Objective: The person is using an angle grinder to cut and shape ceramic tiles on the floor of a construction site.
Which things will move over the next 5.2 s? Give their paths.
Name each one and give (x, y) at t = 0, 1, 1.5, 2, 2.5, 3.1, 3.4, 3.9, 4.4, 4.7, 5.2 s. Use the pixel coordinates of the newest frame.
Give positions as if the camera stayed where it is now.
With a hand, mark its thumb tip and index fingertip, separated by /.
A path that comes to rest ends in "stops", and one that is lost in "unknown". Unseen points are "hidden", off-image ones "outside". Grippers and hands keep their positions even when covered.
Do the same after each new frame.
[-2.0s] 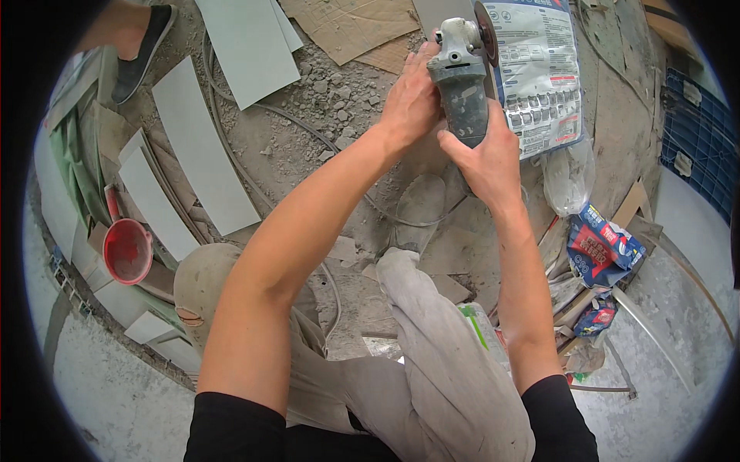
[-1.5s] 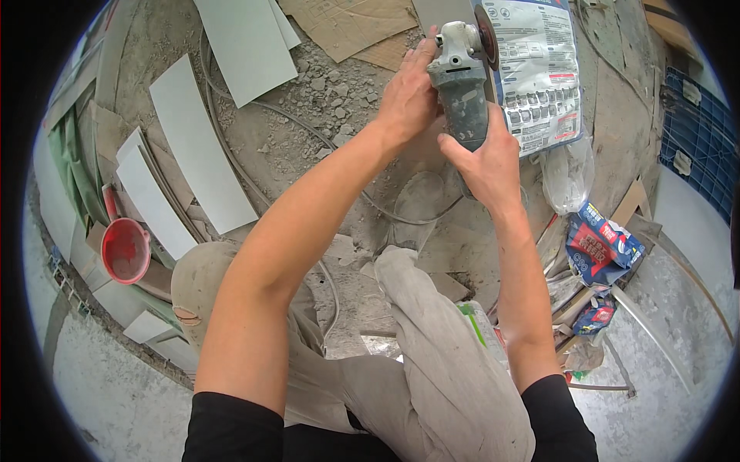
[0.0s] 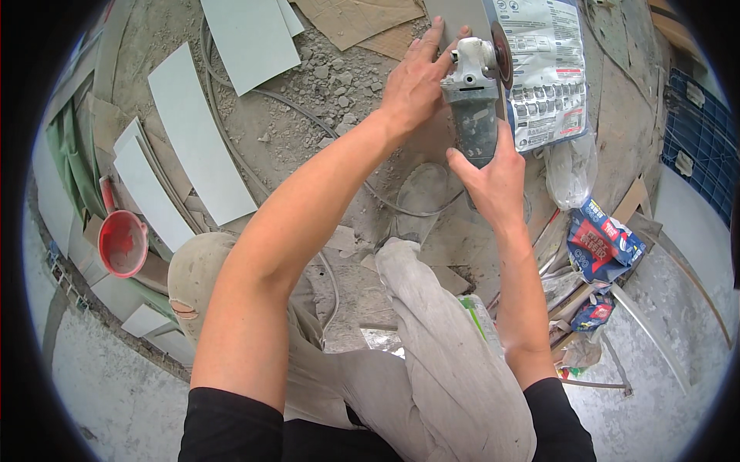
angle grinder: (474, 104) (477, 114) (476, 120) (476, 127) (477, 133) (481, 143) (480, 147) (481, 153) (480, 146) (475, 149) (480, 157)
long grey ceramic tile with textured back: (465, 21) (471, 31) (471, 32) (470, 36) (472, 40) (475, 48) (474, 51) (475, 53) (475, 51) (470, 56) (479, 66)
left hand: (450, 85)/(474, 32) (447, 72)/(472, 30) (448, 73)/(463, 27) (448, 74)/(468, 28) (444, 90)/(463, 24) (454, 95)/(466, 27) (460, 92)/(464, 23) (460, 99)/(467, 24) (456, 97)/(465, 22) (455, 94)/(464, 22) (458, 99)/(465, 23)
right hand: (453, 150)/(480, 123) (456, 159)/(482, 132) (456, 165)/(482, 139) (457, 171)/(482, 145) (458, 179)/(483, 150) (462, 187)/(486, 159) (459, 191)/(485, 164) (460, 197)/(486, 169) (460, 190)/(487, 162) (459, 192)/(486, 164) (460, 201)/(486, 173)

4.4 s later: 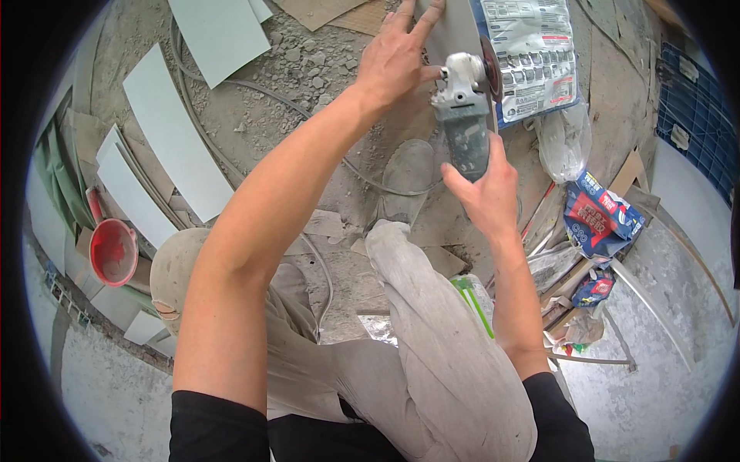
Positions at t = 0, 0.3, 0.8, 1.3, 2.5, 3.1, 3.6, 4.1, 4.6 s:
angle grinder: (465, 118) (460, 121) (466, 130) hidden (471, 148) (472, 155) (472, 160) (473, 165) (473, 167)
long grey ceramic tile with textured back: (453, 21) (449, 26) (458, 35) (457, 37) hidden hidden (458, 46) (457, 47) hidden

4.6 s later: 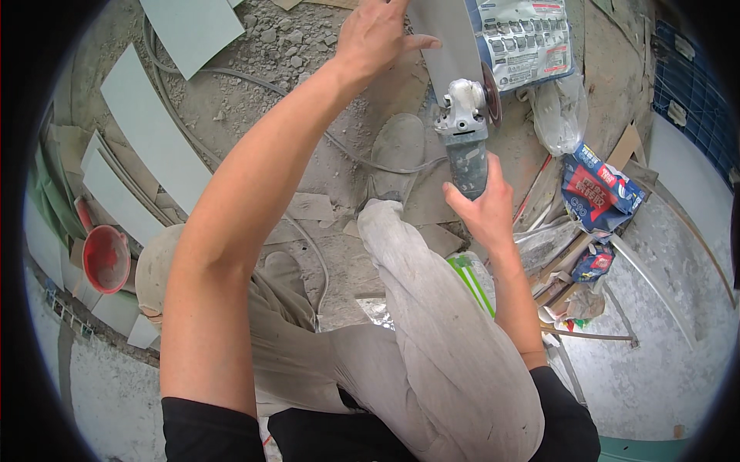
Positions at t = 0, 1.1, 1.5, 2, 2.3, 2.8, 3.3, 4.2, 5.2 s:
angle grinder: (466, 141) (467, 148) (469, 154) (466, 151) (467, 151) (475, 166) (548, 168) (534, 147) (510, 181)
long grey ceramic tile with textured back: hidden hidden (445, 17) (443, 18) (443, 20) (455, 22) (468, 8) stops
right hand: (448, 185)/(473, 156) (449, 191)/(473, 164) (452, 195)/(475, 168) (450, 193)/(473, 164) (449, 194)/(473, 166) (455, 207)/(480, 181) (501, 185)/(512, 174) (450, 173)/(478, 155) (478, 174)/(493, 192)

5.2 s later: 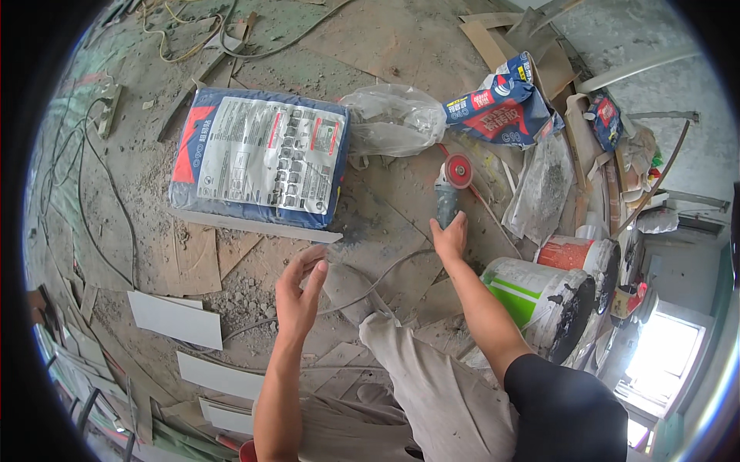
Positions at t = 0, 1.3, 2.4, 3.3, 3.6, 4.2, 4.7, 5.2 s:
angle grinder: (449, 199) (442, 225) stops
long grey ceramic tile with textured back: (254, 226) (239, 246) (152, 351) (213, 310) (182, 348) (244, 366) (235, 344) (238, 357)
left hand: (325, 265)/(322, 251) (273, 218)/(243, 232) (175, 339)/(148, 339) (236, 334)/(209, 279) (216, 362)/(178, 298) (239, 373)/(250, 322) (216, 354)/(235, 302) (216, 363)/(230, 317)
right hand: (431, 218)/(457, 213) (325, 258)/(317, 243) (334, 295)/(329, 288) (289, 318)/(277, 300) (313, 310)/(313, 309) outside (240, 366)/(216, 345) (221, 431)/(192, 414)

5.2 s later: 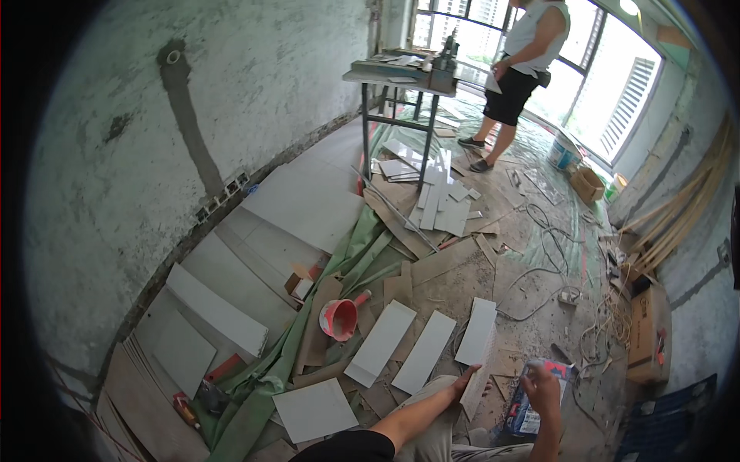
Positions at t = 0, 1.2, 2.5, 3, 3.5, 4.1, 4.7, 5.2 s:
right hand: (521, 379)/(528, 368) (503, 419)/(514, 397) (514, 432)/(527, 404) (516, 444)/(525, 412) (514, 438)/(522, 406) (516, 433)/(520, 405) (513, 431)/(517, 404) (509, 430)/(514, 402)

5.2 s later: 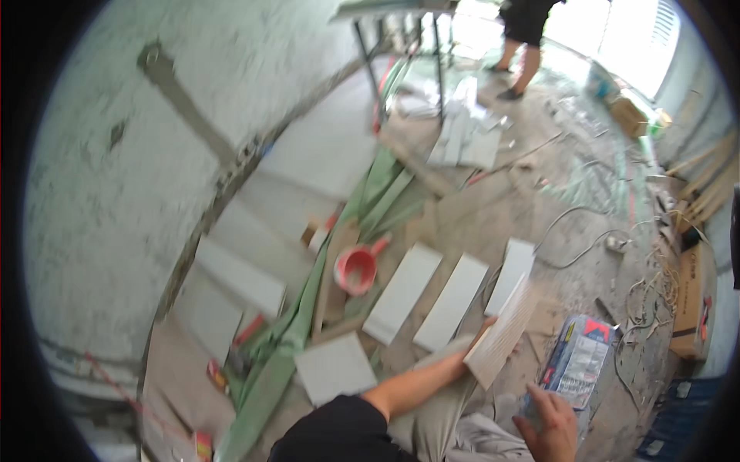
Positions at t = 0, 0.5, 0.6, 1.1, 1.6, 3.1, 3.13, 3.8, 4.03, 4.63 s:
long grey ceramic tile with textured back: (502, 333) (499, 329) (498, 329) (501, 332) (502, 331) (511, 334) (511, 334) (511, 333) (515, 332) (405, 218)
left hand: (496, 311)/(524, 329) (494, 309)/(521, 333) (493, 309)/(519, 331) (497, 313)/(522, 333) (494, 310)/(521, 328) (498, 313)/(525, 332) (499, 313)/(525, 331) (499, 313)/(525, 329) (503, 312)/(529, 329) (391, 200)/(408, 214)
right hand: (520, 419)/(531, 384) (523, 420)/(540, 385) (524, 421)/(541, 386) (526, 422)/(541, 389) (526, 424)/(539, 391) (527, 423)/(536, 395) (526, 423)/(535, 395) (524, 424)/(534, 394) (528, 425)/(540, 394) (526, 431)/(534, 401)

